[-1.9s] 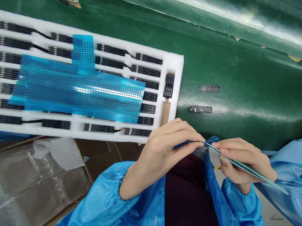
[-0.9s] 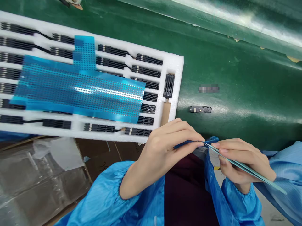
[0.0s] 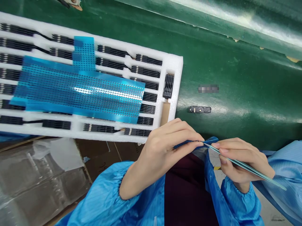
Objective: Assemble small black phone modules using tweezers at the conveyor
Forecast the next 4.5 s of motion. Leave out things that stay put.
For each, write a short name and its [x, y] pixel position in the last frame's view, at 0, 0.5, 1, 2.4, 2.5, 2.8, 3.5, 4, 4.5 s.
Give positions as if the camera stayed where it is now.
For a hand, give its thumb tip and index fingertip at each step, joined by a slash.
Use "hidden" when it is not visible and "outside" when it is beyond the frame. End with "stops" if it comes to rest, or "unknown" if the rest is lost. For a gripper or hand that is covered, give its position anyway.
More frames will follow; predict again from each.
light blue tweezers: [244, 166] [238, 119] [234, 117] [231, 124] [231, 124] [239, 125] [238, 125] [241, 125] [265, 130]
blue sticker sheet: [191, 144] [196, 149] [195, 137] [195, 137] [195, 137] [195, 138] [190, 138] [188, 122] [224, 129]
small black phone module: [200, 109] [200, 109] [204, 109] [203, 109] [203, 109] [203, 111] [202, 107] [216, 89] [213, 91]
left hand: [199, 139]/[204, 145] [200, 117]/[202, 121] [199, 110]/[201, 110] [200, 111]/[201, 109] [200, 111]/[201, 109] [198, 113]/[200, 110] [198, 109]/[200, 107] [214, 93]/[213, 93] [228, 100]/[231, 102]
right hand: [216, 154]/[220, 151] [221, 114]/[223, 113] [216, 113]/[218, 112] [215, 117]/[215, 113] [216, 117]/[216, 113] [223, 117]/[226, 112] [224, 117]/[224, 114] [227, 117]/[227, 114] [249, 118]/[250, 114]

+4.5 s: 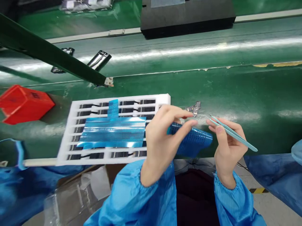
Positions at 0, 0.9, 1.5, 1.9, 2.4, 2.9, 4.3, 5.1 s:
light blue tweezers: [232, 133] [216, 174] [217, 176] [217, 173] [219, 138] [219, 138] [224, 142] [229, 140]
blue sticker sheet: [191, 139] [178, 153] [177, 155] [177, 156] [187, 166] [190, 164] [189, 165] [190, 136]
small black phone module: hidden [187, 132] [187, 132] [187, 132] [187, 132] [193, 131] [194, 131] [199, 104]
left hand: [190, 117]/[192, 118] [183, 150]/[184, 154] [184, 152]/[185, 155] [183, 152]/[185, 156] [188, 138]/[191, 139] [193, 134]/[195, 131] [191, 134]/[192, 131] [197, 105]/[199, 109]
right hand: [217, 126]/[218, 122] [197, 161]/[189, 161] [197, 163]/[189, 164] [198, 161]/[192, 161] [206, 135]/[205, 134] [207, 135]/[205, 134] [212, 136]/[211, 134] [215, 135]/[215, 132]

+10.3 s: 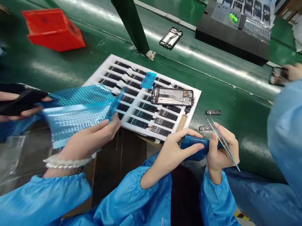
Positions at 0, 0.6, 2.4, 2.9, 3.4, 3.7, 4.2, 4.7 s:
light blue tweezers: [224, 144] [235, 164] hidden hidden [235, 137] [231, 132] stops
blue sticker sheet: [194, 148] [198, 147] hidden hidden [131, 170] [187, 164] [206, 153] [206, 153]
right hand: [212, 133]/[217, 130] [214, 155]/[216, 152] unknown

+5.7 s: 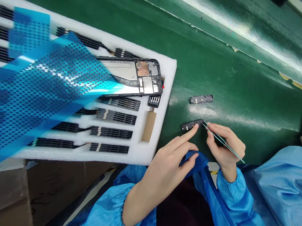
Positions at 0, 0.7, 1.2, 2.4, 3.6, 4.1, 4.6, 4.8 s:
light blue tweezers: [223, 143] [207, 124] [216, 116] [244, 110] [224, 127] [227, 128] [227, 136] [227, 136]
blue sticker sheet: [194, 163] [189, 171] [192, 167] [198, 170] [191, 164] [193, 157] stops
left hand: [193, 152]/[197, 154] [189, 153]/[195, 155] [191, 147]/[196, 149] [194, 149]/[199, 151] [186, 149]/[189, 150] [188, 144]/[191, 145] stops
right hand: [208, 132]/[208, 128] [199, 126]/[197, 124] [209, 117]/[205, 118] [223, 117]/[217, 112] [215, 131]/[210, 125] [210, 136]/[213, 131] [204, 142]/[208, 139] [204, 143]/[208, 141]

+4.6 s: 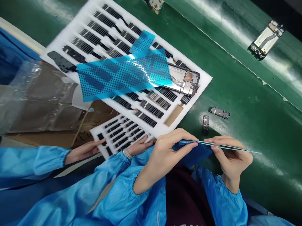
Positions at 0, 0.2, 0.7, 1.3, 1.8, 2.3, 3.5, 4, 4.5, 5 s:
light blue tweezers: [229, 148] [230, 148] [240, 142] [235, 144] [233, 145] [234, 146] [248, 153] [247, 153] [240, 119] [228, 115]
blue sticker sheet: [194, 153] [195, 153] [195, 160] [187, 158] [193, 160] [194, 160] [188, 162] [190, 139] [167, 159] [144, 159]
small black phone module: [205, 125] [205, 125] [205, 125] [204, 131] [204, 132] [204, 132] [220, 123] [223, 115] [220, 113] [221, 118]
left hand: [196, 142]/[199, 144] [197, 142]/[199, 145] [201, 140]/[198, 149] [196, 131]/[196, 129] [199, 134]/[196, 134] [200, 134]/[197, 134] [209, 124]/[210, 122] [214, 115]/[218, 111] [180, 129]/[184, 129] [153, 126]/[160, 128]
right hand: [208, 146]/[213, 143] [209, 146]/[213, 144] [223, 138]/[226, 138] [208, 142]/[216, 138] [218, 138]/[220, 137] [218, 138]/[220, 136] [237, 143]/[239, 141] [237, 143]/[239, 140] [235, 125]/[233, 116] [221, 123]/[223, 122]

